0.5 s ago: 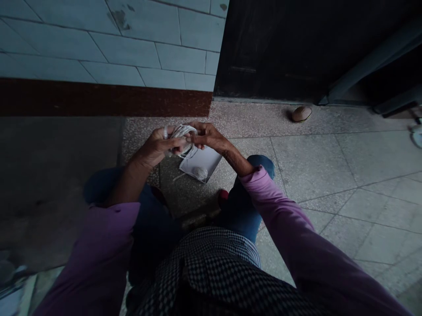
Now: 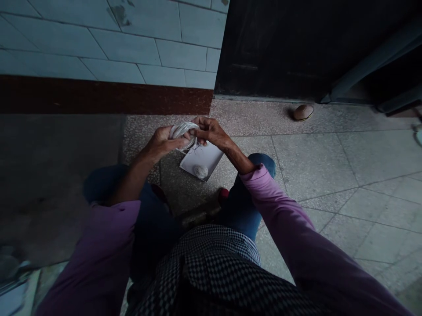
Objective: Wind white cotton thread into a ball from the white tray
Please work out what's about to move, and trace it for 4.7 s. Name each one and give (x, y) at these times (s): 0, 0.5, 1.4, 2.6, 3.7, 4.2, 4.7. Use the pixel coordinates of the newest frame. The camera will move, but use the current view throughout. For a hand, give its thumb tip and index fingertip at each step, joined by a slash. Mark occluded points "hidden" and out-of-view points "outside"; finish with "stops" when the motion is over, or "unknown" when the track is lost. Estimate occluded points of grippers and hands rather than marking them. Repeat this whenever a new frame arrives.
white cotton thread bundle: (184, 136) (185, 137) (187, 122) (183, 129) (190, 142) (181, 139) (176, 128)
left hand: (188, 143)/(184, 139) (182, 141)/(179, 140) (194, 135)/(186, 136) (187, 130)/(180, 126) (190, 147)/(184, 144) (181, 141)/(177, 138) (182, 128)/(172, 128)
right hand: (178, 133)/(190, 130) (181, 137)/(192, 136) (182, 130)/(179, 120) (176, 124)/(186, 129) (184, 122)/(193, 134) (180, 131)/(191, 140) (166, 135)/(184, 142)

